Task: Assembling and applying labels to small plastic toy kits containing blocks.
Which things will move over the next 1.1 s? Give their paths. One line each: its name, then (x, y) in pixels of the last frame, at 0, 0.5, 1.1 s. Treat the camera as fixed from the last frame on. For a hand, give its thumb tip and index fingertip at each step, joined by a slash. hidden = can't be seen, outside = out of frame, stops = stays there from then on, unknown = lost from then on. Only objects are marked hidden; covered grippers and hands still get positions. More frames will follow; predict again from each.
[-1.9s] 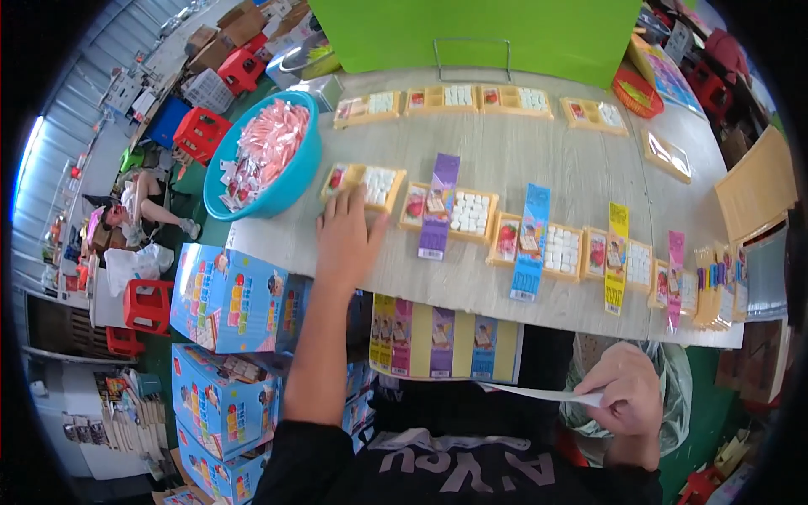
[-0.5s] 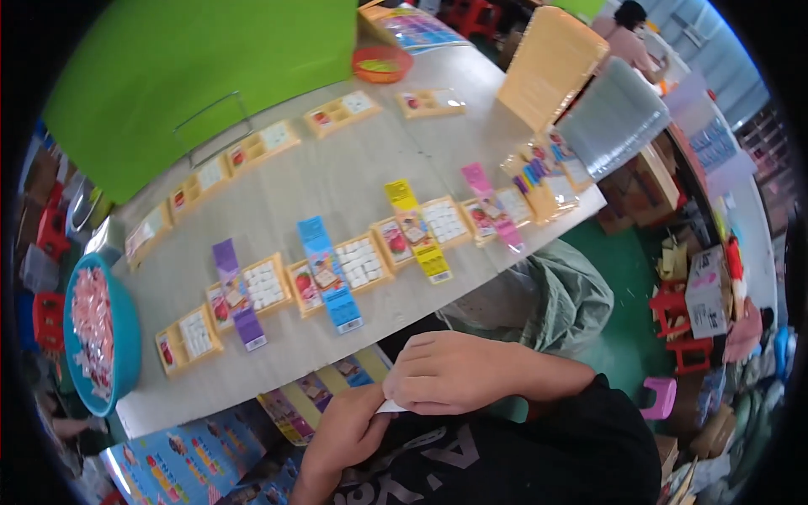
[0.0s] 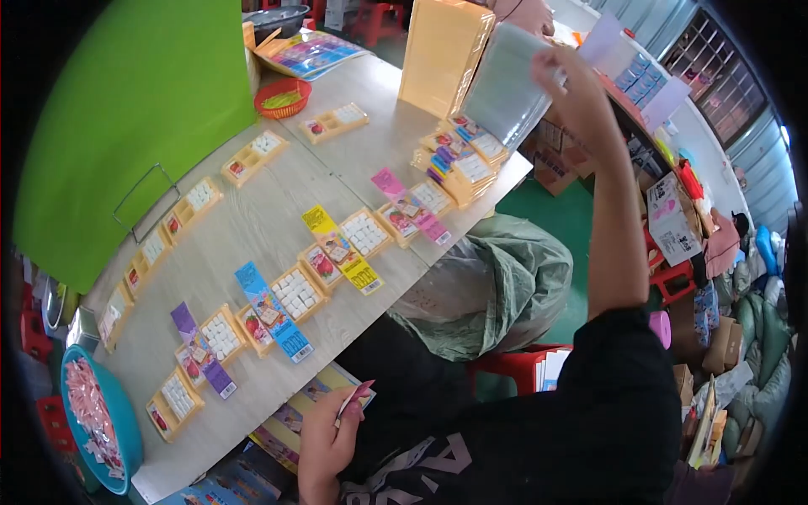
pink label strip: (355, 399) (369, 398) (380, 393)
left hand: (356, 402)/(363, 391) (370, 404)/(380, 392) (380, 399)/(390, 389)
right hand: (533, 77)/(534, 60) (518, 36)/(520, 33) (525, 28)/(535, 34)

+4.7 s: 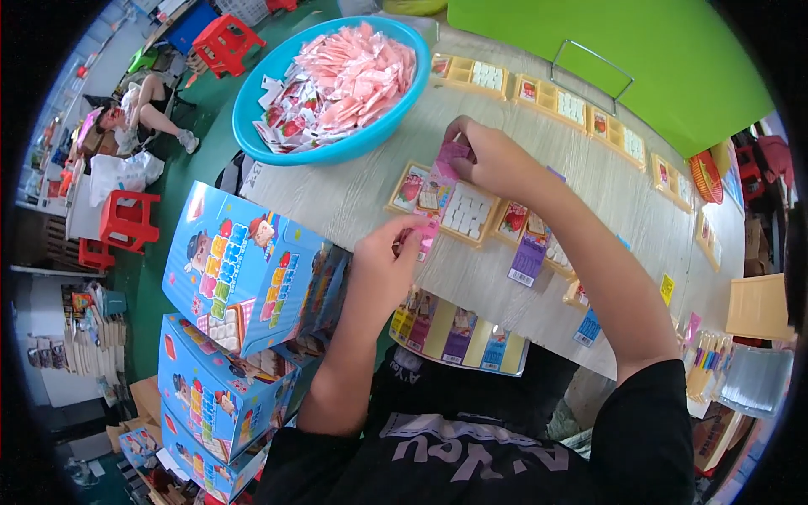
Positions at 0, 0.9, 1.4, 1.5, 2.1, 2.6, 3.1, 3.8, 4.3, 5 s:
block kit with pink label: (685, 358) (685, 358) (685, 358) (685, 358) (685, 358) (683, 354) (703, 343) (681, 389) (588, 379) (578, 431)
left hand: (417, 235)/(424, 224) (418, 229)/(424, 217) (400, 259)/(410, 249) (406, 270)/(418, 261) (546, 363)/(549, 365) (551, 367)/(555, 368) (552, 371)/(555, 373) (571, 366)/(581, 354) (582, 349)/(587, 304) (563, 401)/(571, 367)
right hand: (449, 166)/(451, 138) (442, 250)/(420, 205) (433, 238)/(415, 194) (457, 242)/(445, 195) (686, 383)/(699, 348) (676, 372)/(688, 334) (691, 358)/(705, 320) (666, 404)/(689, 361) (578, 410)/(612, 372) (615, 380)/(641, 350)

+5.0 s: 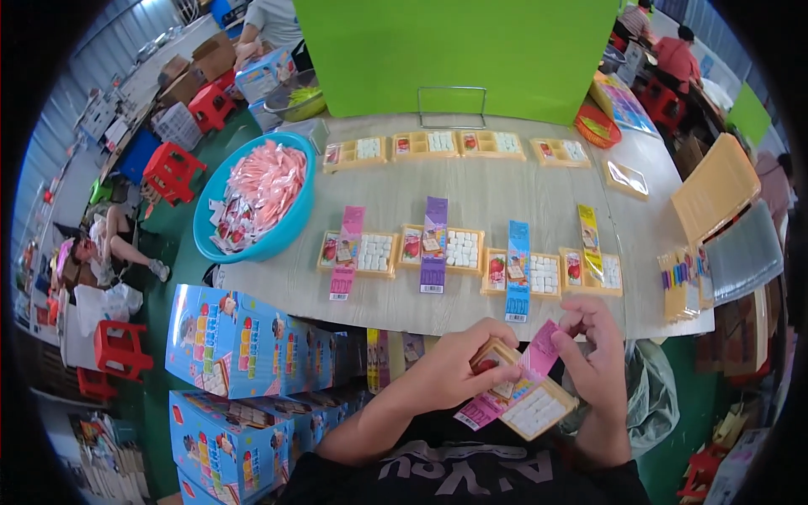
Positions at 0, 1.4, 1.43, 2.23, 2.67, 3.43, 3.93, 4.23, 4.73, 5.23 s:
block kit with pink label: (521, 389) (521, 412) (522, 409) (529, 351) (552, 369) (603, 343) (667, 312) (664, 302) (654, 280) (643, 280)
block kit with yellow label: (591, 270) (591, 270) (591, 270) (591, 270) (591, 270) (591, 270) (581, 270) (581, 286) stops
left hand: (512, 375)/(507, 343) (527, 394)/(512, 367) (525, 391)/(509, 365) (489, 339)/(483, 305) (523, 355)/(526, 327) (595, 316)/(592, 287) (572, 267)/(582, 241) (567, 284)/(579, 262) (560, 299)/(583, 282) (562, 298)/(588, 274)
right hand: (557, 337)/(567, 299) (525, 362)/(501, 349) (526, 363)/(503, 348) (520, 362)/(524, 340) (536, 363)/(556, 335) (598, 381)/(620, 345) (664, 337)/(675, 311) (668, 325)/(672, 299) (655, 301)/(665, 275) (638, 304)/(655, 279)

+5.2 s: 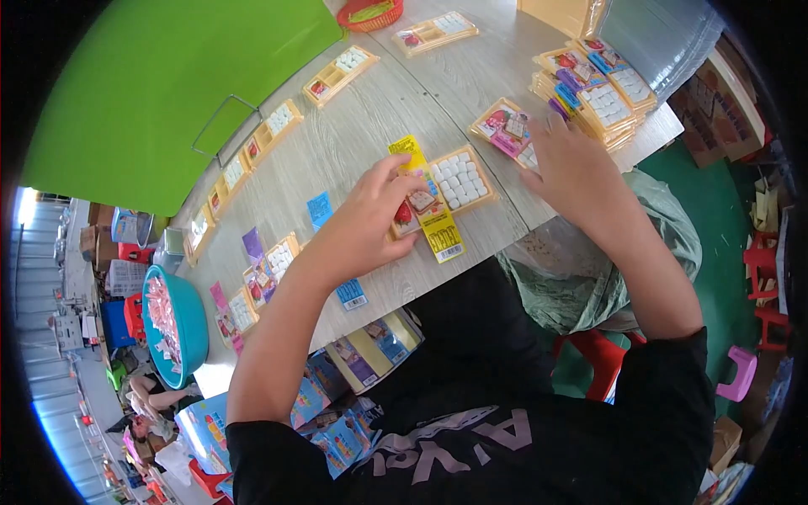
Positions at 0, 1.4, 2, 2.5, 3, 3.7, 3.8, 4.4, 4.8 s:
block kit with pink label: (515, 136) (542, 137) stops
block kit with yellow label: (436, 193) (425, 237) (416, 253) (495, 238) (485, 246) (486, 265) (486, 269) (474, 280) (437, 333)
left hand: (411, 234)/(423, 188) (388, 291)/(392, 235) (384, 300)/(384, 256) (453, 266)/(475, 232) (448, 270)/(467, 243) (443, 288)/(467, 259) (440, 291)/(465, 264) (407, 310)/(398, 275) (378, 313)/(369, 265)
right hand: (531, 167)/(538, 121) (474, 259)/(450, 198) (464, 270)/(438, 220) (531, 267)/(523, 219) (520, 277)/(519, 233) (518, 282)/(516, 263) (517, 286)/(515, 268) (506, 305)/(487, 289) (477, 346)/(439, 348)

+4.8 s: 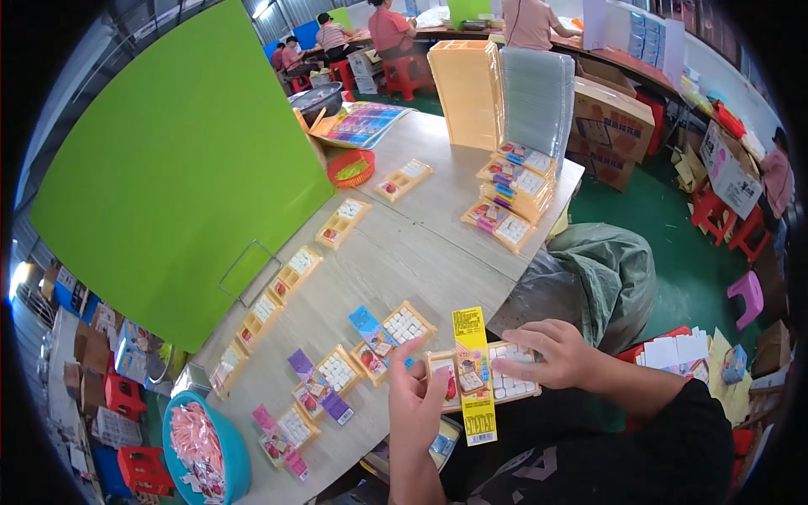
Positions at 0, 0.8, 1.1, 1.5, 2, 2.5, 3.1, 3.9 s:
block kit with yellow label: (484, 375) (486, 402) (479, 419) (470, 417) (425, 397) (456, 404) (478, 398) (493, 227)
left hand: (437, 369)/(417, 339) (465, 385)/(448, 363) (463, 404)/(437, 388) (449, 401)/(416, 396) (365, 388)/(354, 391) (419, 382)/(398, 381) (449, 379)/(432, 374) (369, 350)/(349, 341)
right hand: (517, 365)/(494, 367) (507, 347)/(489, 317) (479, 380)/(461, 356) (466, 406)/(448, 397) (461, 467)/(448, 445) (460, 428)/(454, 403) (509, 330)/(509, 333) (507, 252)/(509, 231)

